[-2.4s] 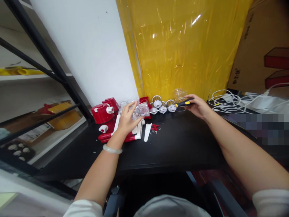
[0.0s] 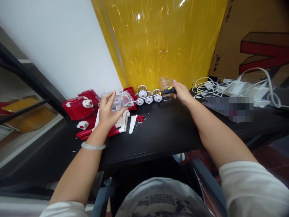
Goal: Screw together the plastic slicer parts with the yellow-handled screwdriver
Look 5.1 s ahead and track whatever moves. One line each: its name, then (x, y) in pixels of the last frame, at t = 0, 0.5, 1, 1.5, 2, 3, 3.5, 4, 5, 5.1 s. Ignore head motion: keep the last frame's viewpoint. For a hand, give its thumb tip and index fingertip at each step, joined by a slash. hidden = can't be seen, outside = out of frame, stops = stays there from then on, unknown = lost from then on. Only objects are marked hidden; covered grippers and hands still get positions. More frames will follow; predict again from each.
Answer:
clear plastic slicer housing: (122, 101) (122, 101) (123, 102) (125, 104) (126, 105) (124, 105) stops
yellow and black screwdriver: (162, 93) (161, 93) (168, 88) (168, 88) (166, 89) (164, 89) (164, 89) stops
left hand: (127, 109)/(116, 91) (127, 109)/(116, 92) (128, 109)/(117, 92) (130, 111)/(119, 93) (131, 112)/(122, 94) stops
right hand: (172, 78)/(172, 87) (171, 80)/(172, 88) (179, 78)/(180, 84) (179, 78)/(181, 85) (177, 78)/(179, 85) (175, 80)/(176, 83) (175, 80)/(175, 84) (176, 79)/(176, 85) (175, 81)/(176, 85) (176, 78)/(175, 87)

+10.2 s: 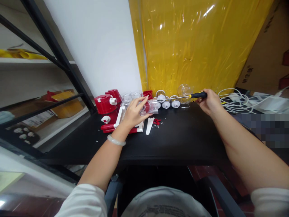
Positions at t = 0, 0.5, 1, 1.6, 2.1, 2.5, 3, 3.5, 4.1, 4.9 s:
clear plastic slicer housing: (149, 107) (143, 101) (130, 94) (142, 100) (147, 104) (148, 106) (148, 106) (144, 104) (142, 104) (145, 105)
yellow and black screwdriver: (191, 96) (187, 101) (184, 105) (191, 100) (199, 97) (194, 99) (190, 100) (186, 99) stops
left hand: (151, 114)/(150, 96) (149, 109)/(140, 92) (133, 99)/(117, 89) (146, 106)/(135, 91) (150, 112)/(144, 94) (151, 113)/(147, 95) (151, 113)/(147, 96) (147, 112)/(143, 94) (145, 111)/(142, 94) (147, 112)/(146, 97)

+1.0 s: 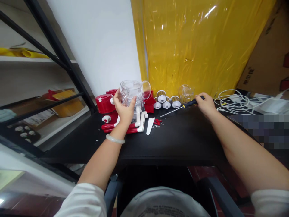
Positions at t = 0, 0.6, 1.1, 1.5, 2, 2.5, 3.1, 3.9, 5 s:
clear plastic slicer housing: (131, 93) (143, 100) (148, 104) (149, 106) (148, 106) (145, 104) (143, 104) (145, 105) (146, 105)
yellow and black screwdriver: (185, 105) (192, 101) (200, 98) (194, 99) (190, 100) (186, 100) (186, 100) (185, 101) (184, 103)
left hand: (134, 99)/(118, 89) (146, 106)/(136, 90) (151, 112)/(145, 94) (152, 113)/(148, 95) (151, 113)/(147, 96) (148, 112)/(144, 94) (146, 111)/(143, 94) (148, 112)/(147, 97) (148, 111)/(147, 97)
right hand: (194, 97)/(196, 99) (203, 92)/(206, 95) (211, 89)/(214, 94) (205, 93)/(208, 94) (202, 91)/(203, 95) (196, 91)/(199, 94) unknown

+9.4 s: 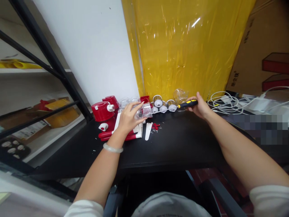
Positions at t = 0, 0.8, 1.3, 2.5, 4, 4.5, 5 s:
right hand: (192, 93)/(190, 100) (187, 99)/(188, 101) (186, 99)/(188, 101) (185, 101)/(187, 101) (187, 97)/(188, 101) stops

